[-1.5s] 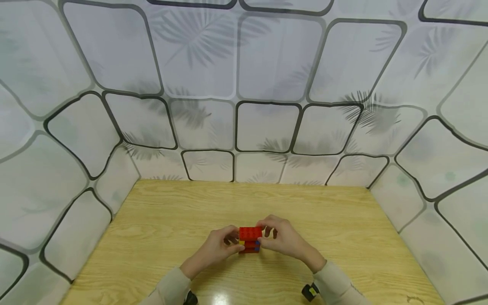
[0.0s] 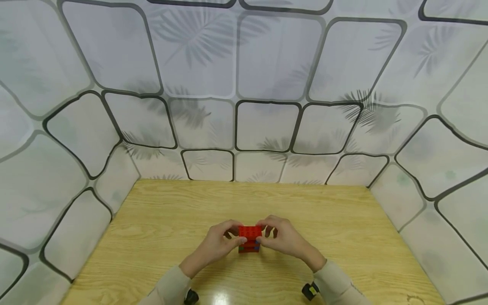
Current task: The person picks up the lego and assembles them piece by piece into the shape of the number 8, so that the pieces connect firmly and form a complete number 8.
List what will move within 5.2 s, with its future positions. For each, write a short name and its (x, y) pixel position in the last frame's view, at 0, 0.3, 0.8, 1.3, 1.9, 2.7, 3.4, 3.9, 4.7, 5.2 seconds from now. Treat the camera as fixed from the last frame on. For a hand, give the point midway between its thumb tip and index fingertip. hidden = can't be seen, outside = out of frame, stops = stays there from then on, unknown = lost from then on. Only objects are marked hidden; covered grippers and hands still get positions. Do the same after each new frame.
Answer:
long red lego brick: (250, 231) (249, 232) (250, 232) (250, 232) (250, 233) (250, 232) (250, 233) (250, 229) (248, 213) (248, 208)
multicolored lego assembly: (249, 246) (248, 246) (249, 246) (249, 246) (249, 246) (249, 246) (249, 247) (249, 244) (248, 233) (248, 226)
left hand: (246, 234) (245, 234) (245, 235) (245, 235) (245, 236) (245, 236) (244, 234) (243, 232) (240, 215) (241, 210)
right hand: (255, 233) (255, 234) (255, 234) (255, 235) (255, 235) (255, 234) (256, 236) (256, 233) (255, 217) (255, 210)

